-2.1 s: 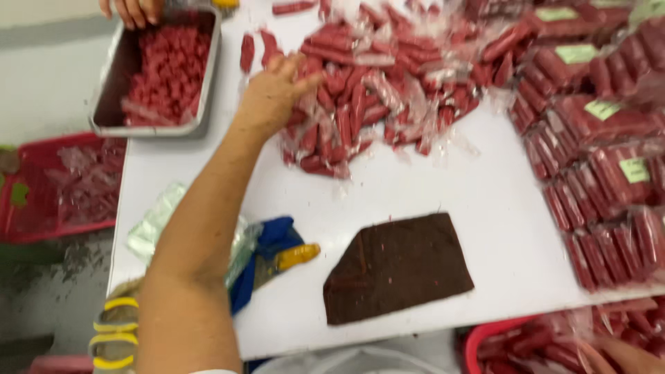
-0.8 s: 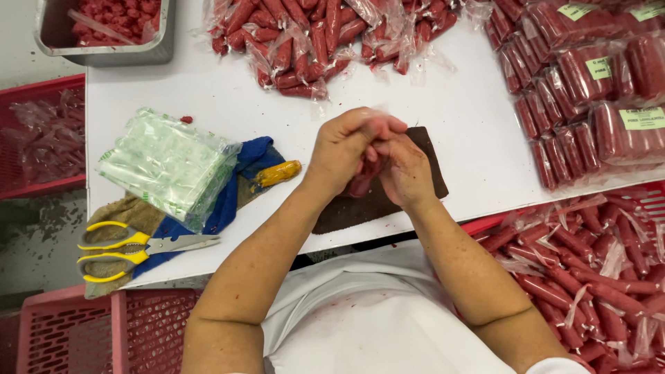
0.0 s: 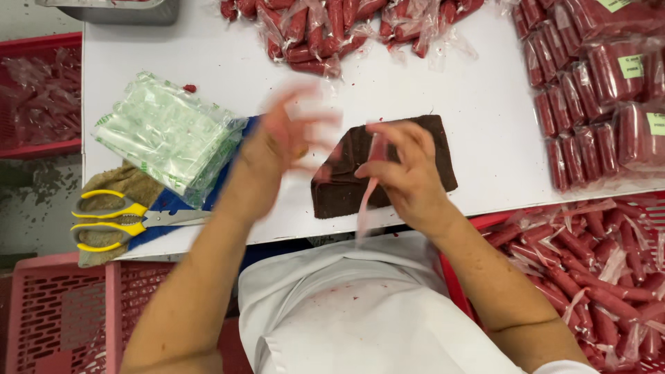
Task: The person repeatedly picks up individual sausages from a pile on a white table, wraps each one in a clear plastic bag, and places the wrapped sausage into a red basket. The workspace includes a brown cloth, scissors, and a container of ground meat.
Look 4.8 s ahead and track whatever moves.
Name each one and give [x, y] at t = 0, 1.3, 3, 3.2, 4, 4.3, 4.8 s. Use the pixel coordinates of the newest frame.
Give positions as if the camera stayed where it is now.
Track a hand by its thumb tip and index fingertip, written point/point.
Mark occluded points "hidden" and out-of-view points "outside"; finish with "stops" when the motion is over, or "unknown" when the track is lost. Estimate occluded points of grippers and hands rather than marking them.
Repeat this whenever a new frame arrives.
red sausage in clear plastic: [378, 154] [361, 187] hidden hidden hidden hidden hidden
red sausage in clear plastic: hidden hidden hidden hidden [369, 177] [376, 201] [377, 176]
left hand: [269, 122]/[314, 93] [366, 182]/[365, 201] outside outside [375, 118]/[388, 136] [355, 95]/[354, 143] [398, 186]/[371, 134]
right hand: [378, 163]/[358, 172] [377, 191]/[375, 193] unknown

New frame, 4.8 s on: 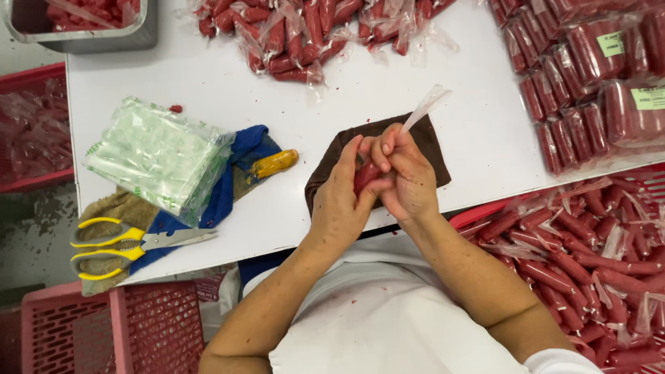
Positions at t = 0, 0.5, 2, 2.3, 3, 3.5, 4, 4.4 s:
yellow-handled pricking tool: [274, 163] [274, 163] [341, 183] [318, 152] [260, 77] stops
red sausage in clear plastic: [367, 177] [390, 171] [371, 164] [369, 171] [358, 199] [333, 226] [347, 214] [357, 216]
left hand: [388, 185]/[357, 136] [390, 161]/[397, 153] [337, 190]/[334, 174] [351, 172]/[318, 104] [308, 184]/[318, 206] [330, 238]/[332, 221] [250, 261]/[293, 227] [341, 266]/[345, 266]
right hand: [386, 150]/[391, 152] [378, 178]/[375, 187] [408, 115]/[412, 134] [391, 129]/[392, 142] [361, 196]/[359, 202] [334, 232]/[324, 225] [346, 207]/[347, 210] [364, 255]/[349, 253]

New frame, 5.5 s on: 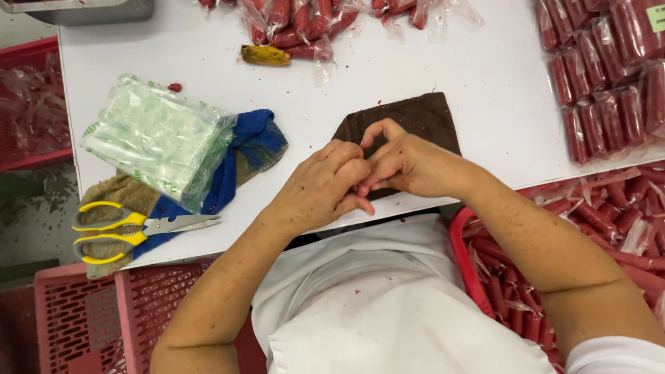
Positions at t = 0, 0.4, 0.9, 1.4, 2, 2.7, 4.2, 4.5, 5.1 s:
red sausage in clear plastic: [363, 188] [365, 173] [380, 190] [537, 215] hidden hidden hidden hidden hidden
red sausage in clear plastic: hidden hidden hidden hidden [366, 81] [369, 162] [376, 176] [382, 171] [391, 173]
left hand: [376, 206]/[366, 171] [370, 187]/[356, 162] [375, 188]/[381, 164] [382, 0]/[388, 6] [372, 62]/[368, 37] [341, 144]/[362, 181] [382, 170]/[378, 179] [391, 173]/[369, 169] [397, 165]/[402, 167]
right hand: [369, 189]/[363, 192] [357, 178]/[370, 157] [359, 179]/[354, 173] [514, 207]/[501, 197] [375, 127]/[362, 109] [389, 166]/[378, 177] [386, 173]/[385, 184] [389, 173]/[383, 170] [383, 173]/[384, 149]

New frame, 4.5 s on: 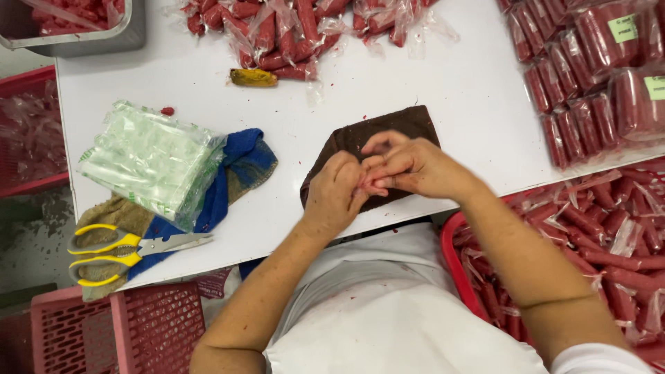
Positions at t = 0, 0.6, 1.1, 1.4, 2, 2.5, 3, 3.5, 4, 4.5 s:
red sausage in clear plastic: hidden hidden hidden hidden [345, 173] [362, 193] [348, 243] [355, 200] [362, 186] [380, 207]
left hand: [377, 184]/[356, 181] [381, 177]/[386, 178] [268, 14]/[268, 17] [344, 45]/[351, 56] [333, 143]/[349, 186] [341, 242]/[351, 248] [363, 224]/[368, 234] [361, 191]/[352, 207] [378, 209]/[357, 185] [364, 153]/[374, 158]
right hand: [374, 185]/[368, 181] [370, 185]/[370, 161] [532, 245]/[531, 213] [371, 106]/[357, 73] [351, 183]/[350, 198] [343, 235]/[343, 233] [380, 224]/[376, 225] [368, 206]/[368, 213] [364, 181]/[360, 174] [369, 188]/[366, 193]

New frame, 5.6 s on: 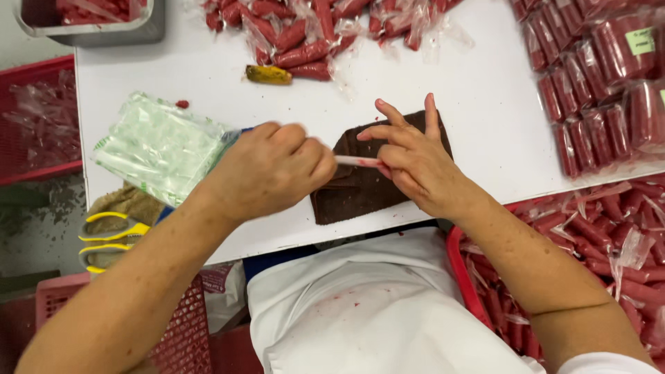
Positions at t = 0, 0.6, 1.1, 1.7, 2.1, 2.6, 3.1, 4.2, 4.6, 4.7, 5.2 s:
red sausage in clear plastic: [384, 168] [365, 273] [340, 193] [362, 198] [363, 182] [380, 192] hidden hidden hidden hidden hidden
red sausage in clear plastic: hidden hidden hidden hidden hidden hidden [324, 16] [358, 213] [365, 276] [372, 280] [348, 159]
left hand: [324, 157]/[314, 159] [345, 268]/[347, 275] [369, 199]/[375, 214] [377, 222]/[361, 185] [377, 205]/[348, 169] [370, 129]/[371, 135] [335, 61]/[326, 46] [280, 217]/[304, 208] [328, 273]/[335, 278] [337, 260]/[342, 266] [364, 190]/[370, 203]
right hand: [388, 165]/[389, 181] [366, 269]/[360, 275] [368, 181]/[367, 183] [366, 201]/[363, 206] [364, 175]/[366, 164] [378, 178]/[369, 195] [399, 237]/[383, 217] [352, 214]/[353, 213] [364, 273]/[357, 279] [376, 290]/[373, 289] [366, 181]/[359, 183]

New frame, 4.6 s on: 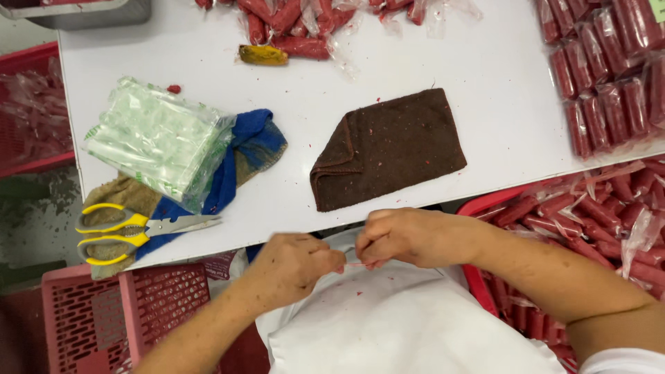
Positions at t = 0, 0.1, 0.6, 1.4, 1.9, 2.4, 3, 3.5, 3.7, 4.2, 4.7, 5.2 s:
red sausage in clear plastic: [371, 261] [378, 265] [352, 140] [384, 175] [388, 170] [559, 222] hidden hidden hidden hidden hidden hidden
red sausage in clear plastic: hidden hidden hidden hidden hidden hidden [363, 115] [368, 158] [370, 177] [380, 196] [355, 178] [363, 171]
left hand: [333, 258]/[340, 263] [342, 246]/[347, 251] [369, 172]/[375, 185] [390, 180]/[379, 167] [394, 166]/[403, 166] [334, 62]/[361, 42] [367, 67]/[369, 63] [350, 108]/[362, 148] [343, 199]/[350, 217] [353, 239]/[353, 245] [385, 189]/[389, 201] [364, 154]/[357, 172]
right hand: [370, 258]/[363, 264] [383, 275]/[379, 274] [372, 163]/[364, 166] [386, 172]/[377, 162] [373, 172]/[380, 156] [533, 213]/[517, 211] [377, 92]/[366, 74] [365, 157]/[367, 175] [369, 176]/[368, 186] [378, 234]/[371, 238] [387, 168]/[385, 165] [371, 178]/[373, 182]

